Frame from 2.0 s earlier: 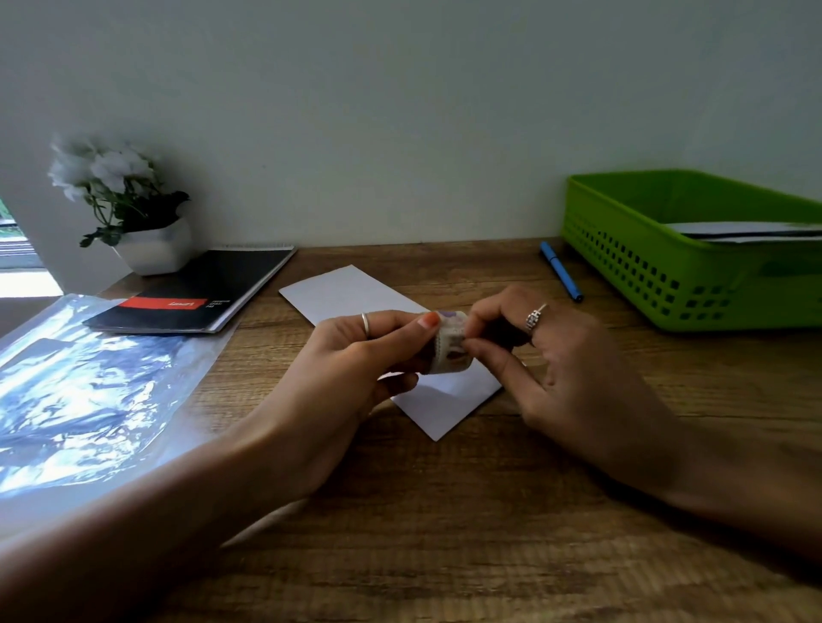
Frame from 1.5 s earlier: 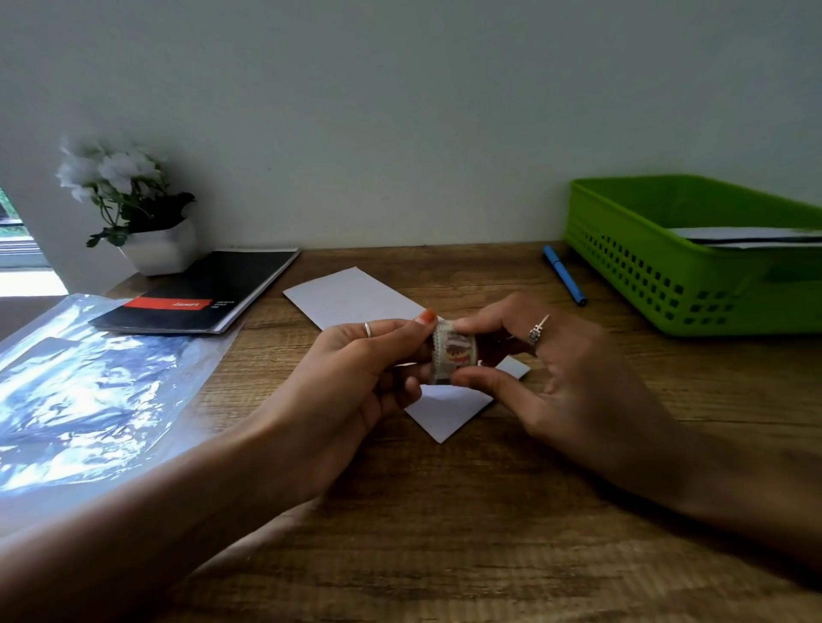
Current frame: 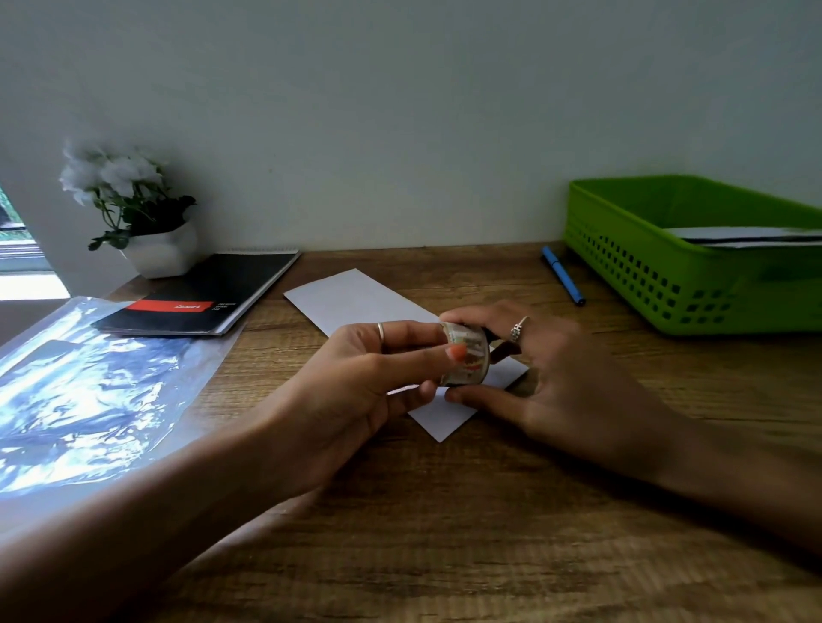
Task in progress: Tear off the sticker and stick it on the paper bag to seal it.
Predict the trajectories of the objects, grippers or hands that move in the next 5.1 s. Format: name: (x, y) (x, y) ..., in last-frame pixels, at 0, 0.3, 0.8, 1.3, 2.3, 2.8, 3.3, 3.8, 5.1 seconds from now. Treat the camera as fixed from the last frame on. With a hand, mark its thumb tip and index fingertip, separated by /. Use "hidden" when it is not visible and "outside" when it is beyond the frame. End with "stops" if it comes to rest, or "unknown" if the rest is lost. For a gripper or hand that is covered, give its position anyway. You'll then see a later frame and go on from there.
roll of patterned stickers: (465, 355) (473, 346) (480, 335) (481, 332) (474, 344) (469, 343) (469, 341) (468, 346) (463, 352)
left hand: (456, 361)/(469, 349) (472, 371)/(484, 337) (472, 364)/(497, 319) (472, 355)/(492, 341) (466, 336)/(478, 357) (463, 355)/(484, 358) (462, 355)/(476, 356) (462, 348)/(479, 361) (439, 354)/(475, 361)
right hand: (441, 394)/(428, 314) (452, 383)/(438, 316) (492, 312)/(452, 327) (502, 290)/(454, 327) (485, 308)/(445, 332) (480, 318)/(449, 334) (483, 318)/(450, 325) (480, 331)/(457, 327) (480, 320)/(458, 328)

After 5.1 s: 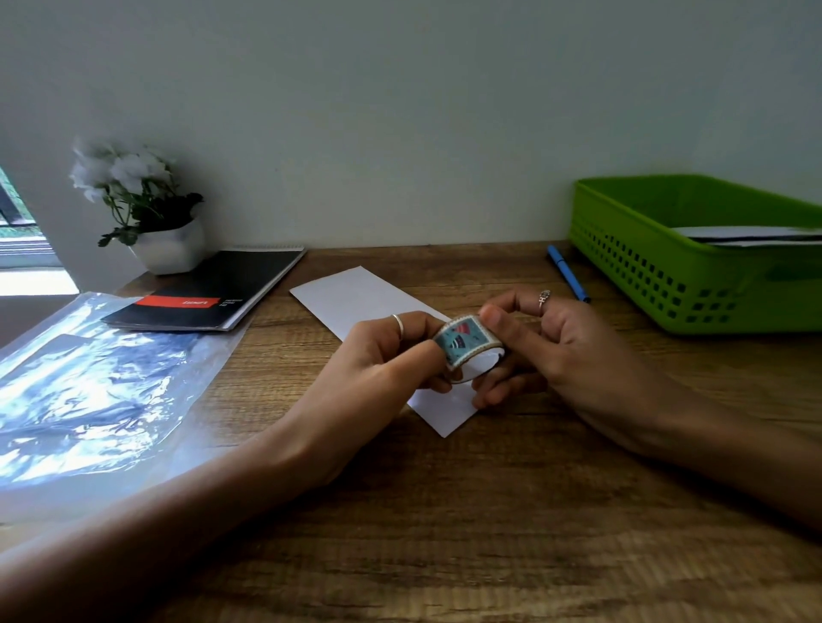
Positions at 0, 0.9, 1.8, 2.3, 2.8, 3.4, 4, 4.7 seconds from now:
left hand: (444, 349)/(479, 357) (439, 357)/(472, 349) (439, 354)/(464, 317) (466, 344)/(474, 318) (452, 333)/(468, 327) (457, 342)/(474, 327) (452, 340)/(469, 330) (455, 341)/(472, 338)
right hand: (485, 316)/(463, 324) (484, 324)/(468, 323) (493, 307)/(474, 306) (499, 305)/(470, 312) (460, 354)/(463, 324) (477, 344)/(466, 333) (476, 349)/(468, 338) (468, 357)/(450, 314)

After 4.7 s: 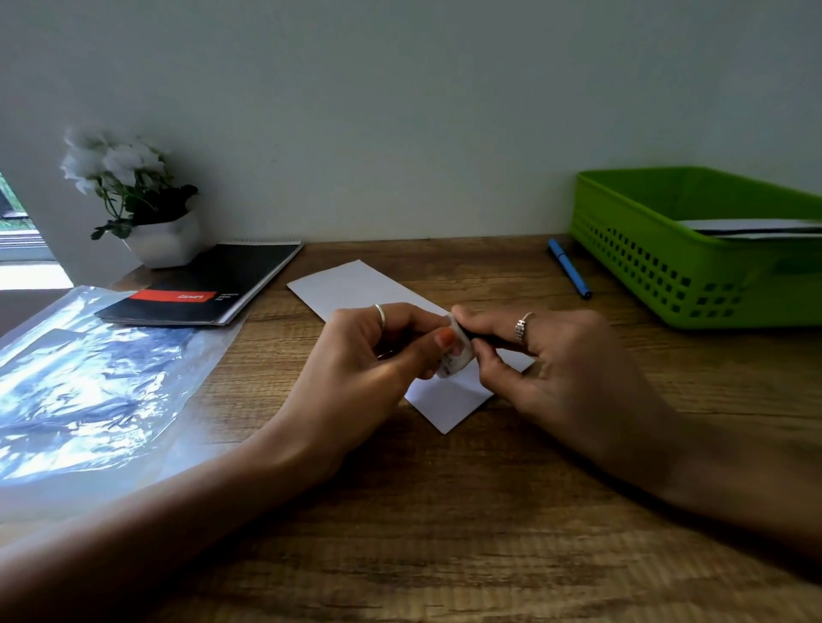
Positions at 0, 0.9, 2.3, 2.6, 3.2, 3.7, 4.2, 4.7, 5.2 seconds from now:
roll of patterned stickers: (453, 346) (451, 336) (454, 333) (454, 327) (451, 333) (456, 337) (453, 330) (470, 320) (472, 321)
left hand: (455, 336)/(472, 333) (449, 334)/(467, 324) (449, 332)/(473, 319) (448, 331)/(471, 322) (450, 335)/(465, 323) (458, 336)/(476, 327) (450, 324)/(473, 321) (457, 324)/(481, 325) (482, 339)/(499, 328)
right hand: (468, 352)/(450, 308) (465, 351)/(464, 336) (475, 328)/(465, 334) (460, 348)/(465, 332) (472, 343)/(466, 336) (471, 347)/(469, 337) (469, 332)/(470, 333) (468, 338)/(447, 281) (485, 312)/(453, 280)

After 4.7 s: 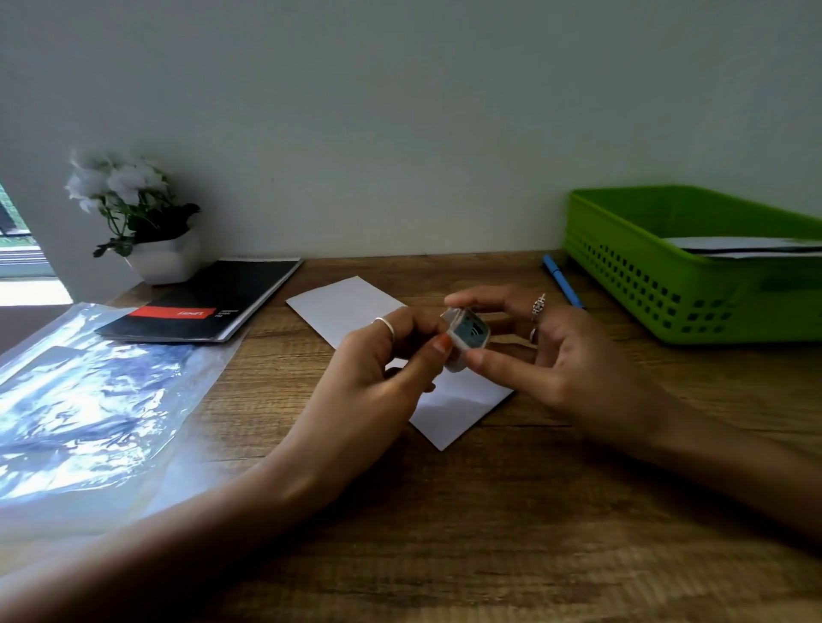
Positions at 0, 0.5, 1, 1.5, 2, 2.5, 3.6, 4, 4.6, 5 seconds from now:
left hand: (453, 342)/(476, 343) (477, 357)/(494, 346) (467, 363)/(482, 356) (451, 358)/(474, 358) (432, 363)/(464, 363) (451, 355)/(469, 329) (462, 372)/(480, 325) (450, 340)/(474, 349) (455, 347)/(472, 355) (445, 355)/(465, 365)
right hand: (463, 355)/(442, 299) (480, 330)/(448, 298) (492, 318)/(455, 314) (488, 325)/(458, 313) (486, 327)/(459, 320) (492, 312)/(457, 314) (476, 334)/(444, 293) (474, 341)/(448, 298) (469, 350)/(449, 300) (466, 352)/(449, 297)

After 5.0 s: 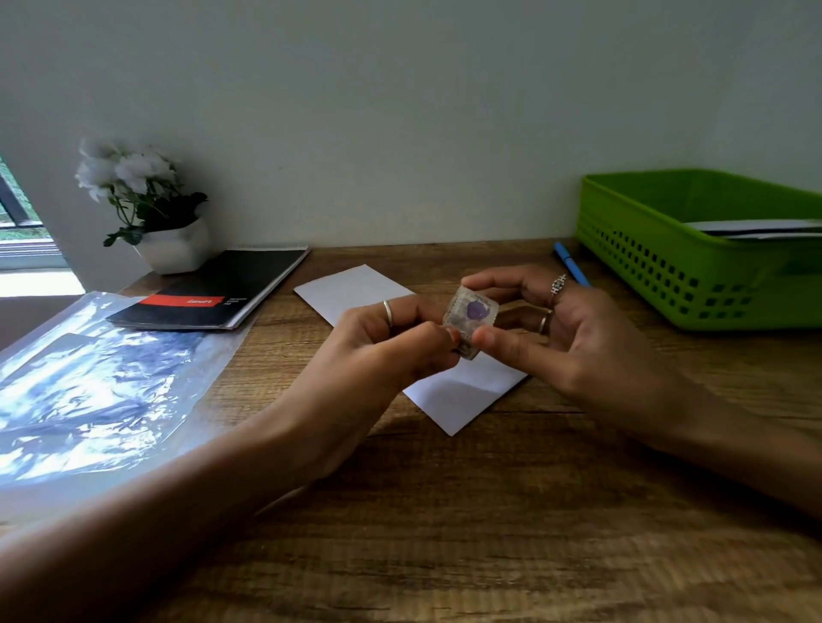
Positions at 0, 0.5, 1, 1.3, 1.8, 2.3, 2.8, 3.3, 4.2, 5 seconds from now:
roll of patterned stickers: (470, 321) (469, 318) (466, 324) (471, 330) (461, 363) (455, 350) (460, 367) (451, 361) (444, 370) (443, 357)
left hand: (456, 339)/(476, 349) (465, 339)/(481, 337) (467, 353)/(491, 324) (459, 352)/(490, 327) (466, 323)/(483, 368) (455, 307)/(483, 351) (468, 362)/(505, 324) (437, 336)/(459, 314) (436, 348)/(478, 321) (426, 339)/(466, 306)
right hand: (477, 336)/(459, 281) (476, 328)/(462, 277) (490, 329)/(471, 295) (495, 323)/(483, 309) (475, 339)/(465, 322) (473, 338)/(462, 315) (478, 335)/(469, 330) (482, 340)/(470, 333) (481, 342)/(466, 335) (477, 353)/(470, 305)

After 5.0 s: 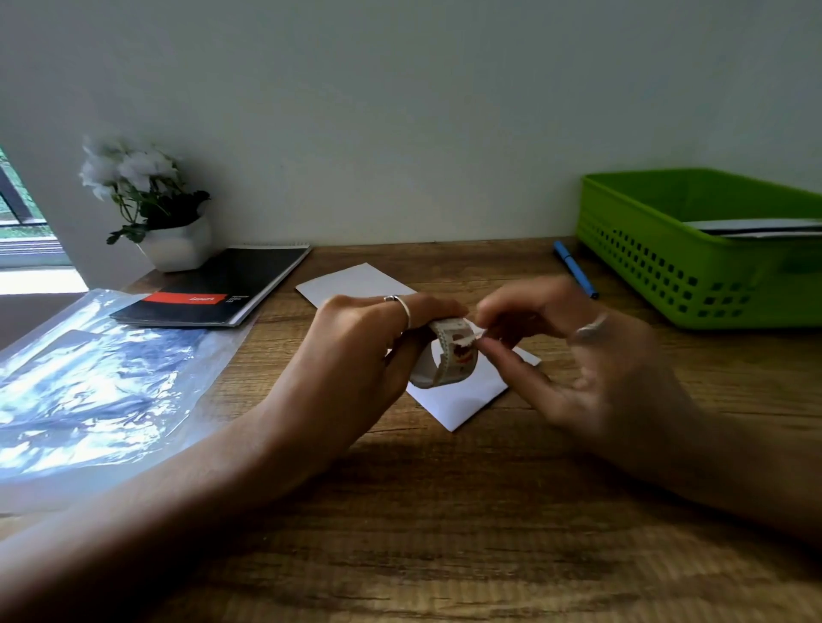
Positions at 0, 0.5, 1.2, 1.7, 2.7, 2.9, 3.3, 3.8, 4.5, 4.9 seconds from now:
roll of patterned stickers: (443, 353) (445, 363) (436, 361) (434, 358) (459, 347) (456, 349) (448, 336) stops
left hand: (427, 335)/(466, 303) (431, 335)/(469, 321) (425, 335)/(448, 325) (422, 335)/(442, 326) (480, 283)/(472, 345) (477, 336)/(483, 352) (472, 324)/(479, 341) (475, 327)/(475, 348) (455, 306)/(472, 338) (454, 305)/(471, 342)
right hand: (476, 349)/(470, 302) (475, 345)/(465, 330) (473, 355)/(467, 340) (477, 360)/(479, 355) (484, 321)/(502, 301) (474, 327)/(486, 302) (489, 328)/(493, 310) (474, 343)/(459, 312) (488, 328)/(481, 312) (488, 328)/(477, 314)

